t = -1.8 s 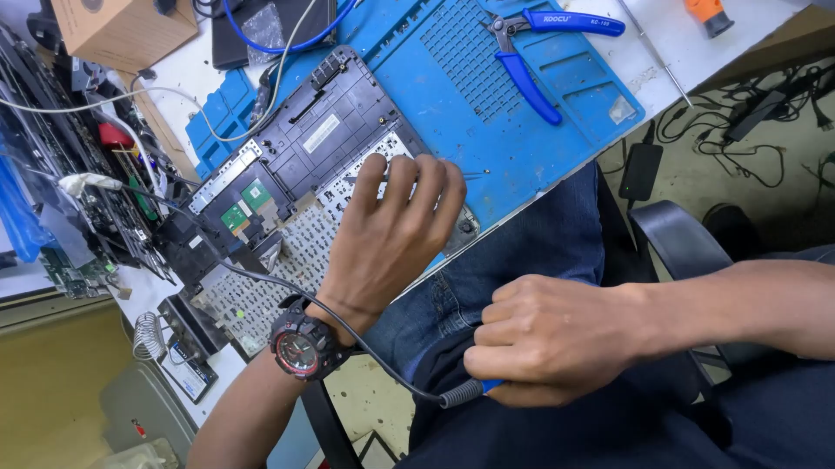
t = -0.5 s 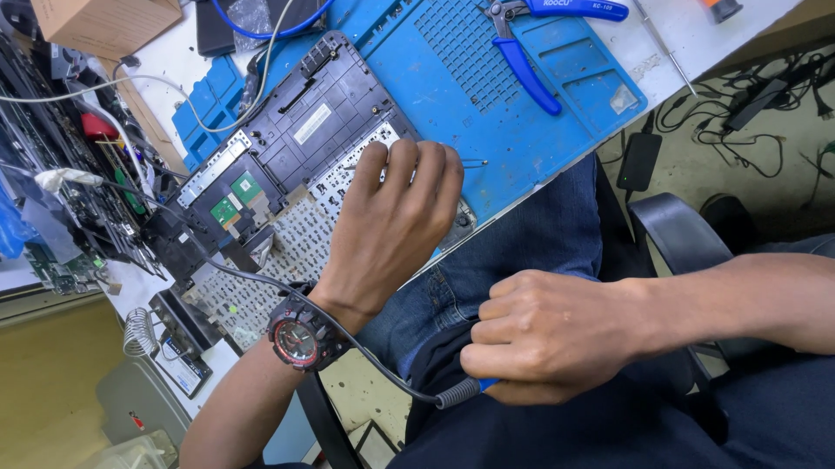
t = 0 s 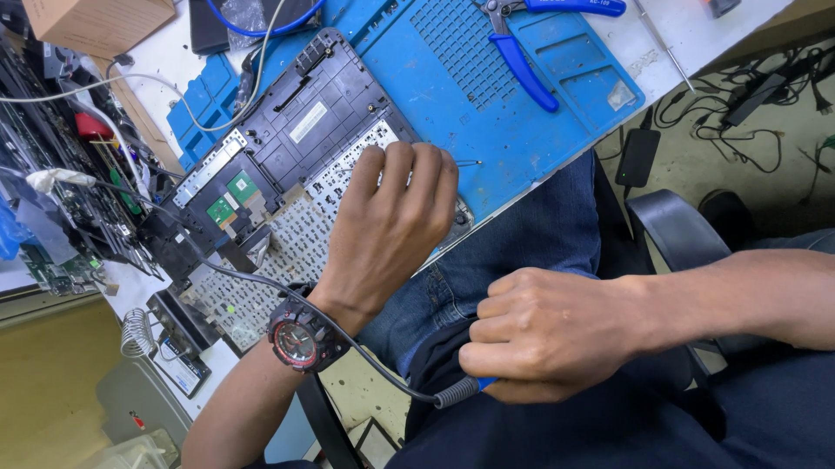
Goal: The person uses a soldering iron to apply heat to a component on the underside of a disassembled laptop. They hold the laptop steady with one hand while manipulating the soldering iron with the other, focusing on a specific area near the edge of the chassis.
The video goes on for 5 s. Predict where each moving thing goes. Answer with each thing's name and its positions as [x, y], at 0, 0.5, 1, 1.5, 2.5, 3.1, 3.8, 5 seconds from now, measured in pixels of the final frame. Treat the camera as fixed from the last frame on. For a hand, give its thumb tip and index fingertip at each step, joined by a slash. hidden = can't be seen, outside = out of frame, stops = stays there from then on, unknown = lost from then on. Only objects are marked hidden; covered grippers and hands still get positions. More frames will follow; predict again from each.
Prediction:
blue and black soldering iron: [489, 380] [541, 289] [581, 189] [509, 255] [451, 350] [451, 348] [467, 326] [461, 148]
metal tweezers: [461, 163] [398, 154] [364, 208] [367, 312] [370, 337] [372, 332] [359, 322] [375, 246]
tiny brass threaded insert: [479, 162] [440, 135] [408, 185] [408, 305] hidden hidden [385, 319] [407, 234]
left hand: [432, 155]/[422, 173] [357, 193]/[375, 163] [349, 221]/[354, 228] [368, 314]/[359, 327] [375, 341]/[363, 343] [378, 338]/[369, 330] [356, 322]/[356, 321] [363, 242]/[374, 238]
right hand: [473, 378]/[508, 358] [500, 316]/[533, 302] [546, 174]/[562, 178] [496, 263]/[467, 214] [416, 337]/[420, 322] [415, 330]/[420, 322] [468, 336]/[412, 292] [455, 163]/[452, 106]

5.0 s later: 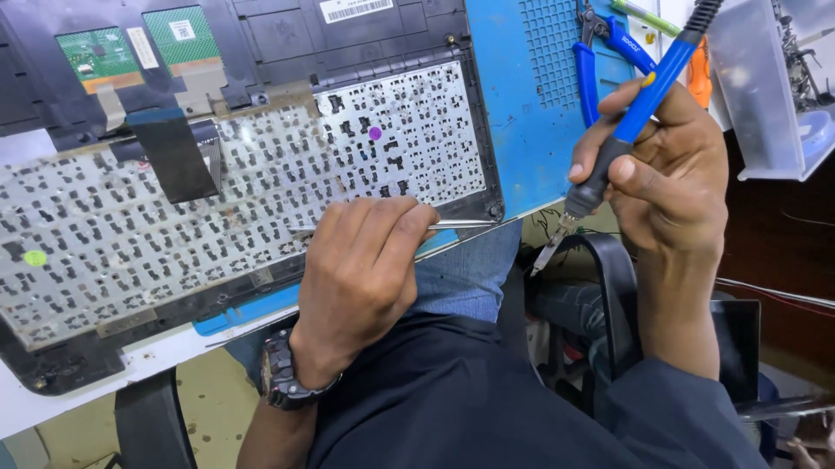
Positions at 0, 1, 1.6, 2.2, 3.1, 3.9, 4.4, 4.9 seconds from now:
blue and black soldering iron: [613, 151] [615, 130] [560, 197] [553, 261] [551, 247] [567, 251] [637, 139] [596, 141]
metal tweezers: [433, 225] [436, 221] [490, 220] [575, 170] [555, 169] [579, 226] [469, 220] [470, 217]
tiny brass threaded insert: [497, 223] [495, 217] [559, 186] [667, 134] [632, 133] [685, 217] [516, 219] [506, 213]
left hand: [418, 217]/[428, 215] [426, 211]/[428, 214] [490, 219]/[489, 215] [574, 177]/[569, 167] [557, 179]/[546, 163] [582, 234]/[575, 220] [433, 222]/[458, 217] [446, 220]/[463, 217]
right hand: [614, 164]/[607, 104] [601, 159]/[604, 91] [552, 225]/[530, 186] [537, 276]/[508, 221] [545, 240]/[501, 214] [553, 277]/[528, 265] [664, 107]/[611, 134] [629, 124]/[587, 121]

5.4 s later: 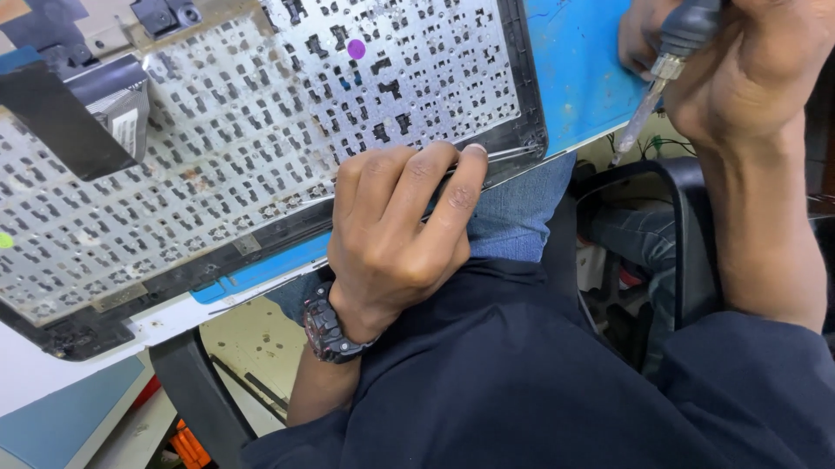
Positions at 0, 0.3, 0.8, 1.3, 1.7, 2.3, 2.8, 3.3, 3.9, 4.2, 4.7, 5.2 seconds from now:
blue and black soldering iron: [688, 29] [691, 33] [700, 95] [673, 79] [729, 69] [705, 89] [731, 84] [697, 101] [692, 108] stops
metal tweezers: [488, 156] [486, 157] [485, 161] [480, 173] [476, 166] [474, 164] stops
tiny brass threaded insert: [532, 147] [529, 148] [525, 157] [511, 170] [506, 160] [502, 158] [497, 157] [500, 157] [500, 159] [500, 159] [497, 157] [492, 159]
left hand: [449, 166]/[478, 158] [456, 167]/[479, 157] [457, 178]/[478, 165] [455, 183]/[469, 168] [458, 159]/[460, 163] [460, 158]/[458, 165] [451, 153]/[455, 168] [456, 159]/[457, 164] [457, 156]/[455, 166] [459, 156]/[455, 164] [451, 152]/[455, 164] [449, 150]/[447, 171]
right hand: outside/[682, 20] outside/[679, 41] [686, 103]/[654, 84] [709, 26]/[687, 67] [760, 20]/outside [772, 92]/[733, 45] [834, 101]/[764, 38] [785, 110]/[724, 64] [775, 128]/[718, 74] [773, 128]/[723, 74] [769, 137]/[718, 80] [769, 141]/[718, 76]

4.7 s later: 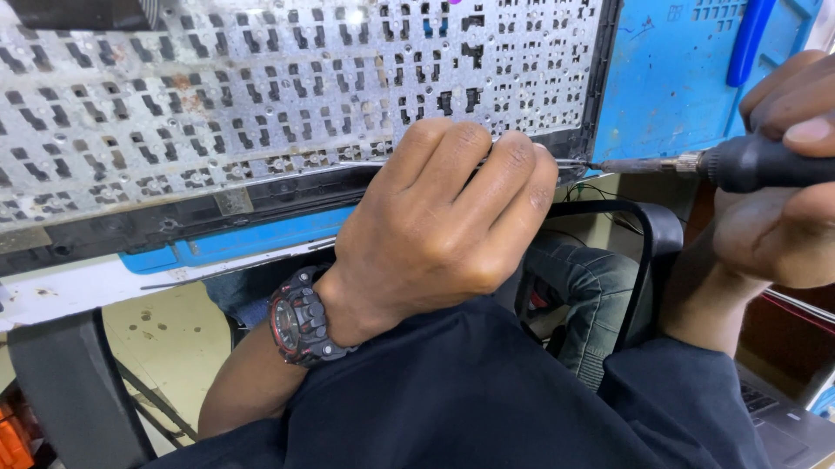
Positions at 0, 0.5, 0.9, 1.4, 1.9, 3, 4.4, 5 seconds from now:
metal tweezers: [560, 163] [560, 163] [557, 164] [548, 148] [348, 175] stops
left hand: [543, 146]/[532, 161] [545, 143]/[524, 166] [533, 142]/[523, 168] [529, 141]/[524, 150] [527, 134]/[519, 143] [530, 134]/[518, 140] [537, 139]/[525, 138] [531, 135]/[521, 142]
right hand: [823, 204]/[785, 142] [824, 208]/[782, 139] [822, 208]/[778, 142] [823, 209]/[780, 141] [815, 210]/[778, 145] [814, 210]/[777, 149] [813, 216]/[778, 155] [808, 216]/[777, 156]

